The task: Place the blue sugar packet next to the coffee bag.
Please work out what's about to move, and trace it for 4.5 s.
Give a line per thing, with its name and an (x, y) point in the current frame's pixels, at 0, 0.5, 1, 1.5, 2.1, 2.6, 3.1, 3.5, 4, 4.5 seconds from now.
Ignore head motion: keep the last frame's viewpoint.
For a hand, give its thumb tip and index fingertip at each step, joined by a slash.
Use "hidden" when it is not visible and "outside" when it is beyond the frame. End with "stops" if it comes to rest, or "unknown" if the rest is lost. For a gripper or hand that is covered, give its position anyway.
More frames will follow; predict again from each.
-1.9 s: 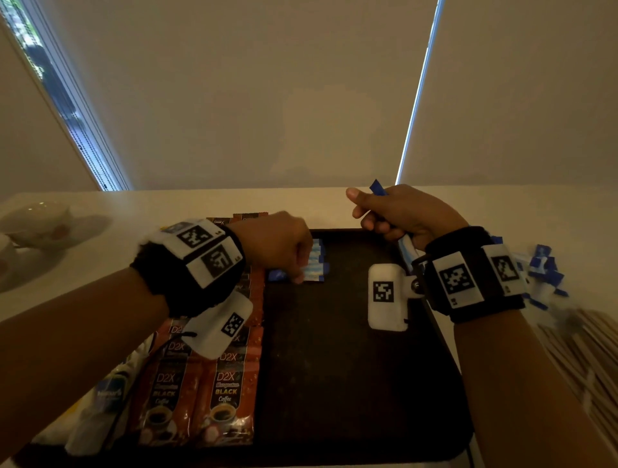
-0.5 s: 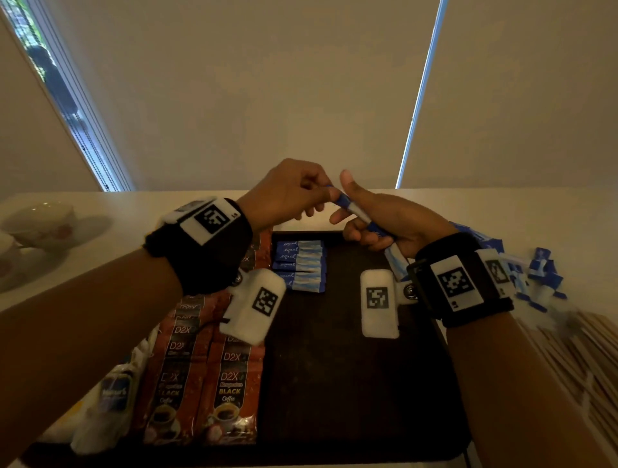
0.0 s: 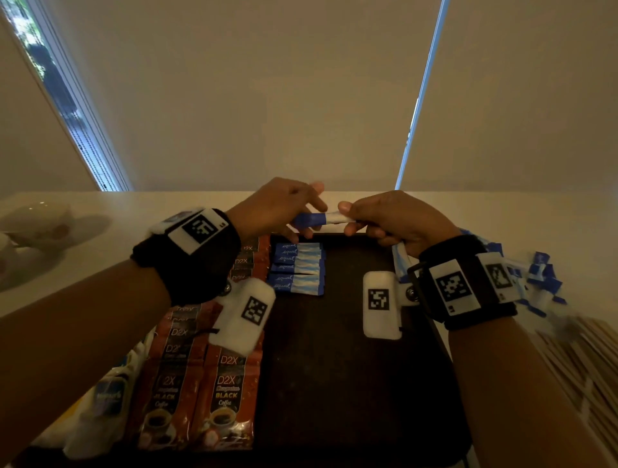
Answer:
blue sugar packet: (323, 219) (331, 238) (302, 295) (294, 300) (299, 298) (299, 298) (299, 298) (299, 298) (299, 298) hidden
blue sugar packet: hidden hidden hidden hidden hidden (333, 191) (335, 202) (336, 216) (336, 230) (304, 302)
small bunch of blue sugar packets: (401, 259) (405, 259) (401, 259) (394, 251) (375, 220) (340, 200) (346, 215) (350, 212) (359, 217) (367, 206)
left hand: (323, 189)/(326, 207) (327, 237)/(326, 239) (311, 288)/(312, 288) (307, 303)/(309, 287) (382, 233)/(359, 244) (345, 207)/(339, 219) (335, 195)/(328, 196) (316, 201)/(311, 203) (336, 234)/(339, 216) (312, 307)/(307, 291)
right hand: (339, 202)/(339, 217) (341, 229)/(339, 231) (340, 208)/(340, 217) (349, 181)/(344, 197) (367, 133)/(339, 162) (332, 194)/(328, 204) (334, 207)/(333, 210) (334, 209)/(329, 216) (335, 219)/(335, 227) (351, 192)/(345, 219)

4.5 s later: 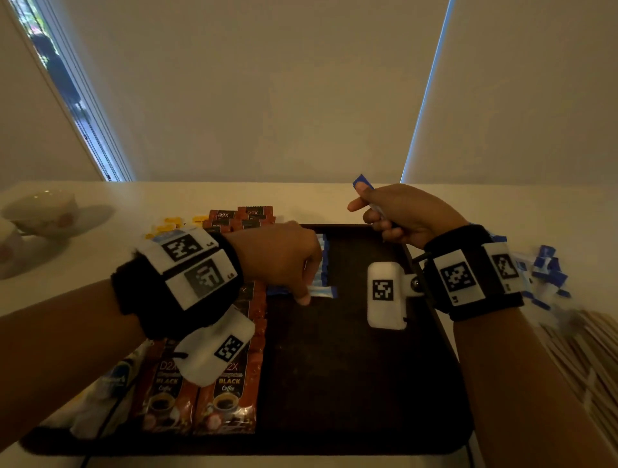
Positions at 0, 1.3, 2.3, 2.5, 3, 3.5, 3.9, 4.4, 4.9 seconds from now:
blue sugar packet: hidden (335, 218) (314, 265) (311, 310) (311, 310) (303, 306) stops
blue sugar packet: hidden (356, 205) (372, 187) (374, 202) (345, 213) (335, 229) (324, 255) (309, 321) (309, 321)
left hand: (316, 297)/(310, 281) (331, 196)/(322, 215) (323, 270)/(318, 260) (316, 313)/(315, 291) (318, 311)/(322, 287) (338, 236)/(327, 212) (325, 263)/(317, 243) (314, 329)/(311, 297) (319, 322)/(314, 296)
right hand: (355, 182)/(349, 210) (336, 224)/(338, 215) (347, 176)/(348, 205) (360, 185)/(359, 199) (346, 215)/(340, 208) (340, 229)/(341, 224) (345, 219)/(345, 220) (352, 199)/(350, 207) (355, 196)/(353, 208)

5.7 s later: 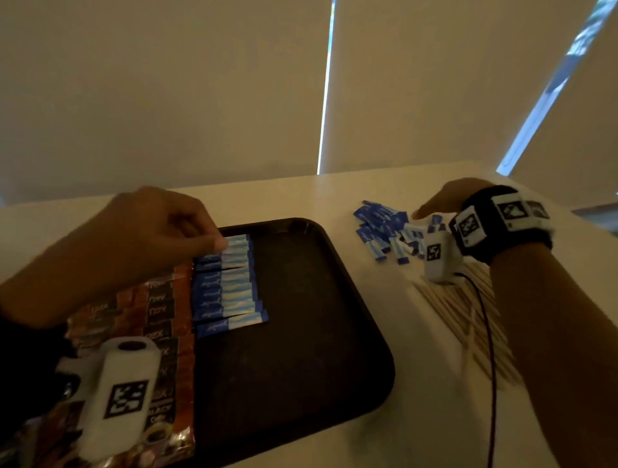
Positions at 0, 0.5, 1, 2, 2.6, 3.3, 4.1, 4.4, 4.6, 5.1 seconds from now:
large bunch of blue sugar packets: (388, 228) hidden hidden (313, 185) (253, 201) (247, 194) (270, 188) (286, 183) (315, 163) (317, 156)
blue sugar packet: hidden hidden hidden hidden (186, 230) (184, 219) (211, 220) (217, 221) (236, 294) (249, 336)

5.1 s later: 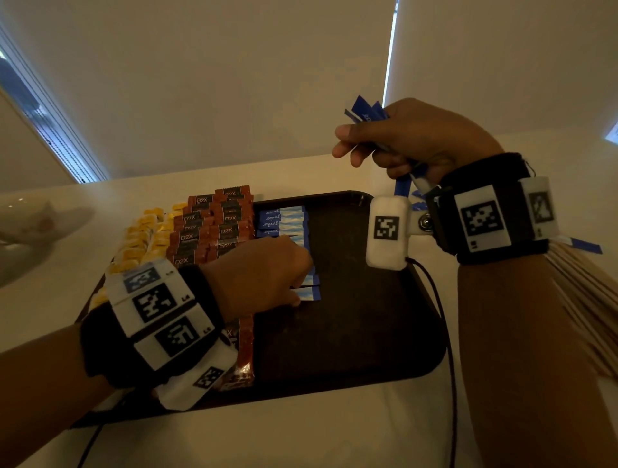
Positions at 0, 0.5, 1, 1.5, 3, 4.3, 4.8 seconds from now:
large bunch of blue sugar packets: (374, 119) (373, 136) (373, 136) (369, 130) (351, 142) (339, 164) (362, 143)
blue sugar packet: (302, 293) (296, 291) (297, 294) (286, 292) (286, 292) (286, 292) hidden
blue sugar packet: hidden hidden hidden hidden (302, 194) (294, 199) (297, 307)
left hand: (309, 296)/(302, 279) (304, 284)/(300, 267) (300, 295)/(292, 284) (326, 238)/(317, 234) (311, 188)/(312, 192) (304, 202)/(299, 188) (302, 309)/(303, 293)
right hand: (338, 127)/(340, 152) (333, 109)/(323, 136) (334, 105)/(324, 133) (333, 95)/(323, 124) (324, 175)/(319, 172) (309, 196)/(326, 201) (327, 148)/(337, 177)

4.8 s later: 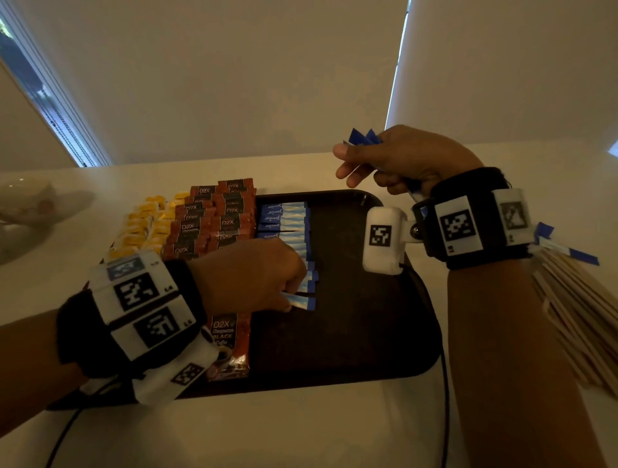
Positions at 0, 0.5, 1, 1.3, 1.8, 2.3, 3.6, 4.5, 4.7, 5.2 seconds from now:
large bunch of blue sugar packets: (368, 141) (362, 142) (358, 142) (354, 144) (326, 168) (343, 162) (374, 151) (362, 150) (344, 156) (337, 157)
blue sugar packet: hidden hidden hidden hidden (314, 167) (318, 167) (297, 306) (287, 308) stops
blue sugar packet: hidden hidden hidden hidden hidden hidden (367, 170) (357, 172) (344, 183) (323, 186)
left hand: (299, 304)/(301, 288) (305, 295)/(300, 283) (305, 296)/(301, 284) (309, 275)/(298, 264) (309, 174)/(304, 176) (305, 165)/(307, 167) (297, 310)/(293, 292) (311, 277)/(304, 262) (320, 173)/(308, 162) (303, 186)/(306, 172)
right hand: (333, 145)/(341, 174) (329, 147)/(336, 176) (327, 150)/(334, 174) (324, 156)/(331, 178) (302, 191)/(310, 208) (320, 171)/(311, 197) (338, 154)/(339, 173) (331, 157)/(327, 175) (326, 170)/(309, 178) (307, 172)/(304, 176)

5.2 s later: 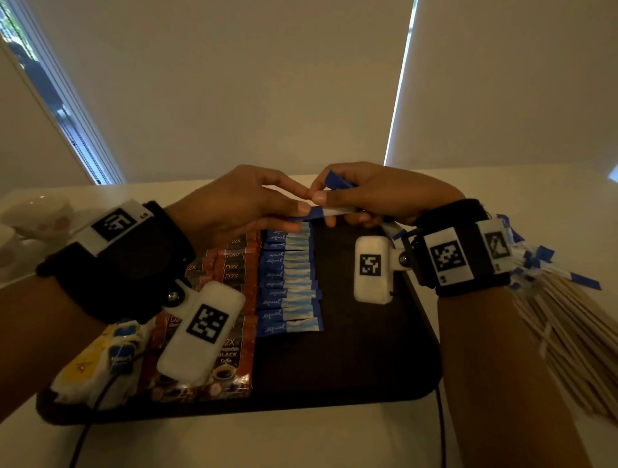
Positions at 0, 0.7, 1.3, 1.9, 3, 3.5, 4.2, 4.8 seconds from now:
large bunch of blue sugar packets: (341, 183) (360, 174) (363, 164) (360, 165) (377, 235) (397, 228) (399, 222) (401, 221)
blue sugar packet: (327, 211) (311, 202) (303, 261) (308, 343) (290, 339) (290, 339) (290, 339) hidden
blue sugar packet: hidden hidden hidden hidden (345, 200) (327, 201) (308, 212) (293, 357)
left hand: (308, 210)/(312, 197) (310, 198)/(306, 183) (308, 269)/(303, 253) (321, 346)/(311, 323) (330, 192)/(319, 178) (299, 202)/(295, 199) (313, 215)/(304, 202) (319, 352)/(312, 335)
right hand: (312, 197)/(310, 200) (327, 190)/(338, 204) (333, 160)/(334, 193) (331, 163)/(333, 196) (317, 131)/(311, 214) (326, 184)/(315, 195) (317, 188)/(321, 200) (327, 170)/(326, 193)

